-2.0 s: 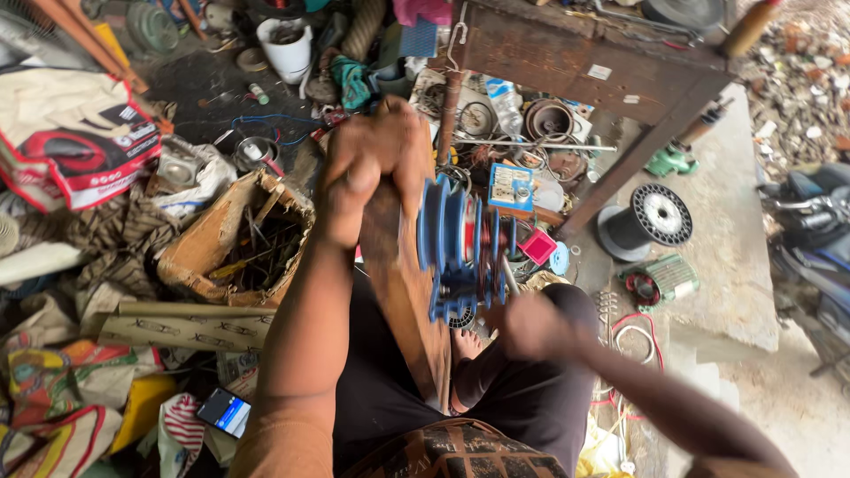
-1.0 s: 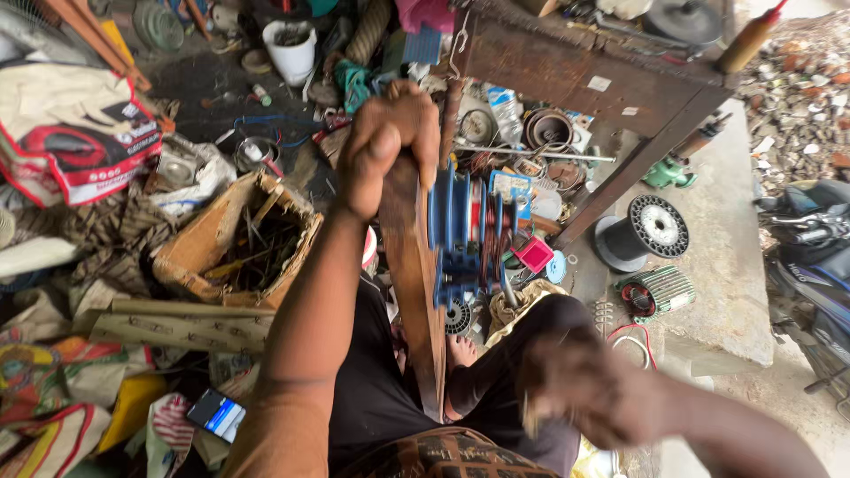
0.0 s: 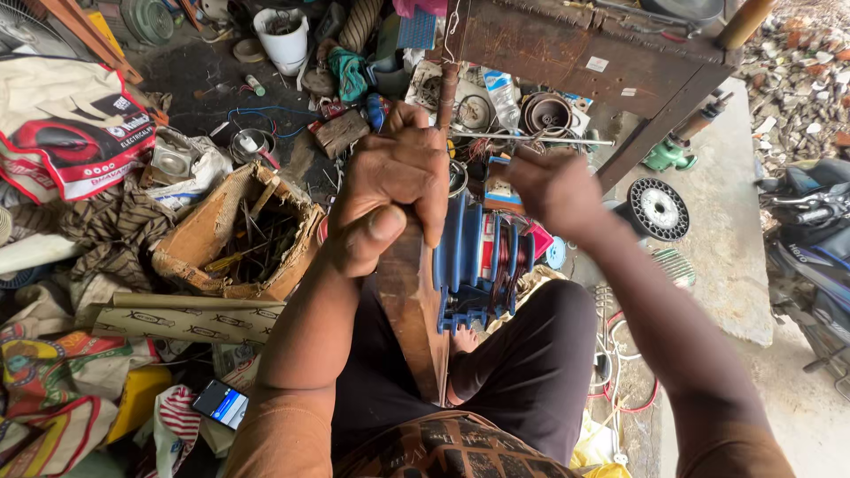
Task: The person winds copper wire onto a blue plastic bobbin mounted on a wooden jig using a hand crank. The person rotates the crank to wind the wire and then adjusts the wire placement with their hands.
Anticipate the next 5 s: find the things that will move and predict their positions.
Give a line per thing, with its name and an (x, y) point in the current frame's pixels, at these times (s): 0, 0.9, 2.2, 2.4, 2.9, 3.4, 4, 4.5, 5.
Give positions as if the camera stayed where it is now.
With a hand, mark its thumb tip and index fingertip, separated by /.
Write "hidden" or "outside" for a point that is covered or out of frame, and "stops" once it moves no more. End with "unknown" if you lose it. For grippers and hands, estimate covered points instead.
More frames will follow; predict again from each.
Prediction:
wooden winding jig with blue bobbins: (425, 279) (409, 259) (419, 267) (401, 251) (387, 251) (411, 226) (430, 263) (418, 269) (442, 274)
copper wire: (499, 259) (488, 245) (491, 255) (477, 237) (454, 240) (461, 200) (501, 248) (492, 248) (515, 252)
left hand: (388, 219)/(419, 239) (359, 192)/(391, 219) (396, 195)/(413, 231) (365, 148)/(392, 192) (314, 143)/(352, 183) (335, 66)/(371, 118) (405, 159)/(424, 198) (387, 189)/(416, 209) (442, 182)/(443, 213)
right hand: (526, 202)/(525, 193) (516, 288)/(508, 277) (532, 277)/(513, 269) (526, 472)/(514, 463) (474, 297)/(471, 295) (499, 438)/(482, 426) (526, 176)/(520, 187) (517, 258)/(507, 244) (560, 213)/(576, 217)

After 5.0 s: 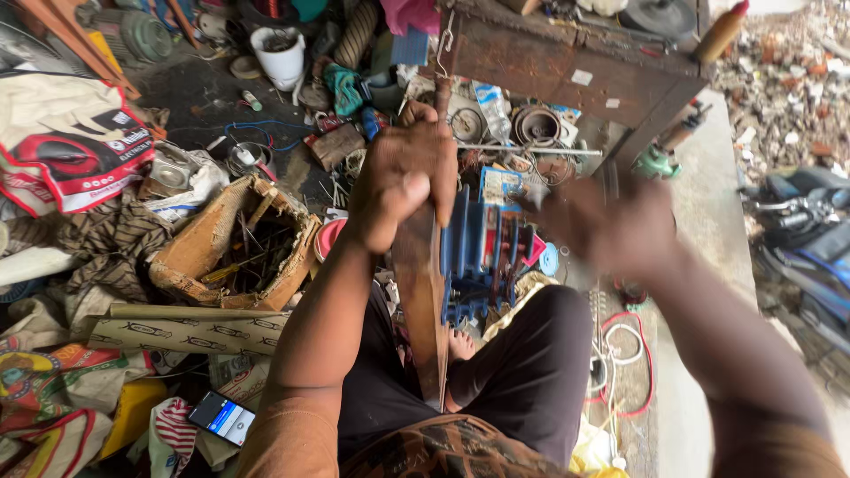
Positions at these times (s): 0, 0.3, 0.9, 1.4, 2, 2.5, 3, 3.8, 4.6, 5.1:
wooden winding jig with blue bobbins: (433, 274) (404, 274) (420, 281) (426, 275) (422, 257) (403, 270) (420, 257) (413, 262) (412, 239) (424, 272)
copper wire: (505, 255) (482, 253) (511, 260) (515, 256) (497, 242) (490, 259) (486, 232) (509, 239) (488, 220) (517, 266)
left hand: (431, 184)/(434, 215) (370, 177)/(396, 212) (406, 221)/(421, 249) (430, 186)/(438, 223) (404, 152)/(423, 194) (379, 189)/(404, 221) (388, 130)/(412, 174) (397, 146)/(422, 186) (393, 114)/(414, 161) (426, 207)/(427, 241)
right hand: (548, 216)/(564, 220) (492, 329)/(485, 308) (514, 253)/(503, 230) (554, 210)/(547, 209) (547, 350)/(536, 323) (504, 326)/(510, 319) (490, 398)/(483, 385) (456, 326)/(468, 330) (521, 410)/(499, 394) (511, 242)/(507, 232)

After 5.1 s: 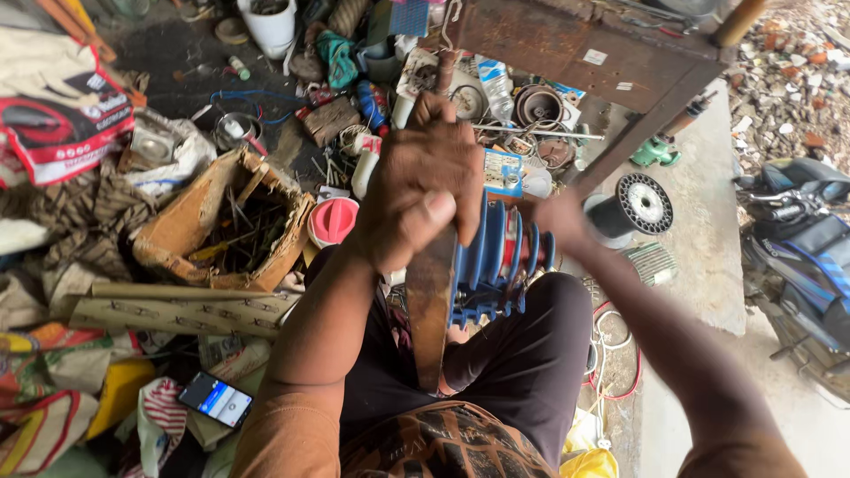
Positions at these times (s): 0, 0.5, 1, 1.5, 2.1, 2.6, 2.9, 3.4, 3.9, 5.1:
wooden winding jig with blue bobbins: (445, 268) (453, 257) (436, 244) (448, 251) (450, 241) (454, 256) (485, 254) (450, 252) (463, 259) (458, 257)
copper wire: (521, 255) (521, 241) (506, 238) (515, 229) (506, 214) (506, 237) (527, 230) (499, 230) (522, 240) (512, 244)
left hand: (453, 200)/(446, 234) (454, 169)/(457, 208) (425, 155)/(438, 197) (442, 145)/(453, 185) (443, 112)/(451, 163) (446, 160)/(448, 207) (488, 144)/(480, 184) (439, 149)/(451, 178) (457, 158)/(464, 201) (457, 146)/(460, 183)
right hand: (515, 231)/(512, 221) (565, 219)/(558, 214) (484, 320)/(476, 317) (552, 351)/(541, 343) (529, 432)/(512, 408) (490, 342)/(490, 329) (548, 300)/(537, 289) (487, 318)/(479, 309) (539, 343)/(549, 340) (522, 244)/(508, 226)

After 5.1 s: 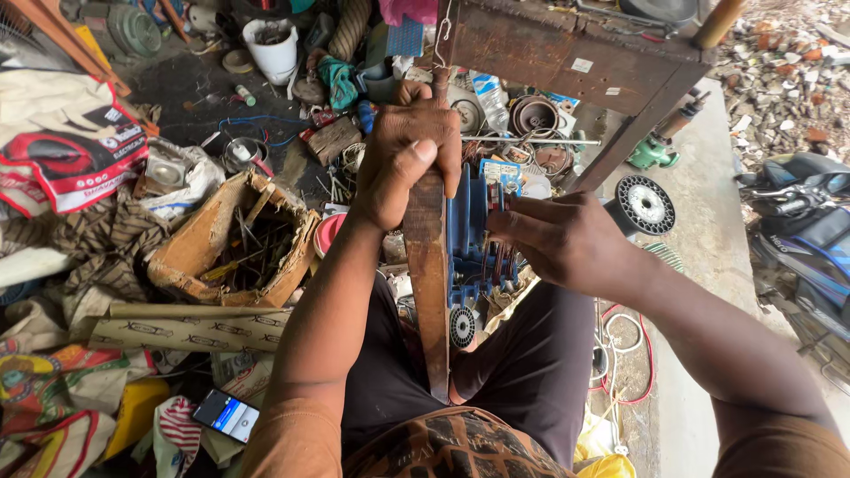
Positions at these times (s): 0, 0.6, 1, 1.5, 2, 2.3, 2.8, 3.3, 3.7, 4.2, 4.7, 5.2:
wooden winding jig with blue bobbins: (438, 255) (459, 298) (481, 330) (469, 309) (438, 241) (423, 230) (419, 246) (400, 223) (413, 221) (415, 218) (425, 207) (433, 203)
copper wire: (497, 243) (520, 271) (526, 277) (493, 251) (473, 229) (468, 212) (480, 221) (465, 197) (473, 194) (474, 184) (483, 189) (491, 185)
left hand: (428, 150)/(439, 185) (408, 224)/(449, 225) (428, 291)/(467, 272) (420, 189)/(441, 236) (363, 105)/(422, 174) (351, 69)/(410, 149) (365, 100)/(414, 165) (350, 55)/(395, 127) (373, 56)/(407, 128) (381, 57)/(408, 117) (380, 65)/(413, 110) (391, 62)/(416, 108)
right hand: (507, 243)/(491, 225) (530, 230)/(510, 219) (516, 186)/(502, 180) (473, 202)/(465, 197) (470, 248)/(467, 228) (473, 316)/(463, 315) (478, 329)/(476, 323) (475, 366)/(464, 355) (482, 288)/(485, 297) (477, 242)/(478, 255) (498, 250)/(502, 260) (535, 270)/(525, 284)

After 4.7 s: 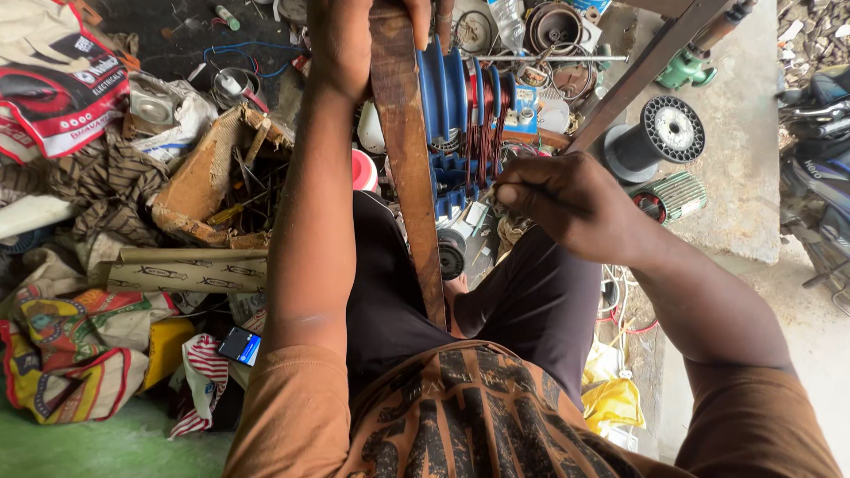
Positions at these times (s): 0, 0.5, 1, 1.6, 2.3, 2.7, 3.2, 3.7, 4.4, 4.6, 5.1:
wooden winding jig with blue bobbins: (418, 146) (427, 142) (449, 164) (423, 177) (410, 199) (421, 201) (412, 185) (419, 209) (424, 197) (420, 189) (413, 203)
copper wire: (485, 123) (494, 118) (515, 137) (494, 153) (492, 174) (494, 174) (486, 157) (497, 180) (498, 170) (492, 156) (496, 172)
left hand: outside/(400, 26) outside/(404, 23) outside/(445, 55) outside/(426, 65) (362, 59)/(404, 120) (377, 52)/(411, 118) (373, 2)/(409, 79) (381, 82)/(416, 131) (392, 59)/(419, 118) (392, 13)/(420, 87) (375, 63)/(406, 118)
right hand: (502, 194)/(506, 205) (542, 215)/(531, 231) (565, 182)/(551, 176) (495, 338)/(492, 333) (484, 210)/(476, 195) (543, 195)/(516, 185) (515, 363)/(507, 341) (478, 238)/(466, 206) (517, 254)/(517, 249) (545, 333)/(519, 320) (509, 259)/(508, 252)

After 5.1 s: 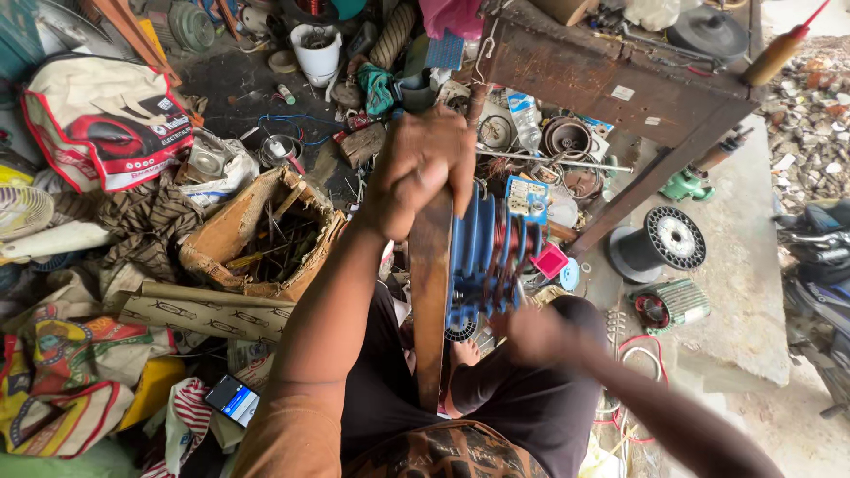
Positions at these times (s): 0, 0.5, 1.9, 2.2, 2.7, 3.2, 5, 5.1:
wooden winding jig with blue bobbins: (445, 275) (468, 290) (477, 295) (446, 282) (448, 260) (455, 297) (447, 271) (461, 285)
copper wire: (511, 252) (523, 273) (538, 270) (513, 260) (507, 238) (513, 267) (509, 248) (523, 263)
left hand: (436, 169)/(446, 205) (466, 209)/(470, 234) (475, 203)/(481, 229) (439, 187)/(453, 218) (438, 129)/(453, 180) (444, 200)/(455, 235) (438, 150)/(454, 194) (455, 180)/(470, 214)
right hand: (517, 337)/(516, 330) (545, 207)/(522, 196) (555, 209)/(542, 199) (500, 281)/(492, 268) (569, 460)/(531, 455) (505, 307)/(504, 281) (549, 393)/(539, 384) (568, 284)/(557, 277)

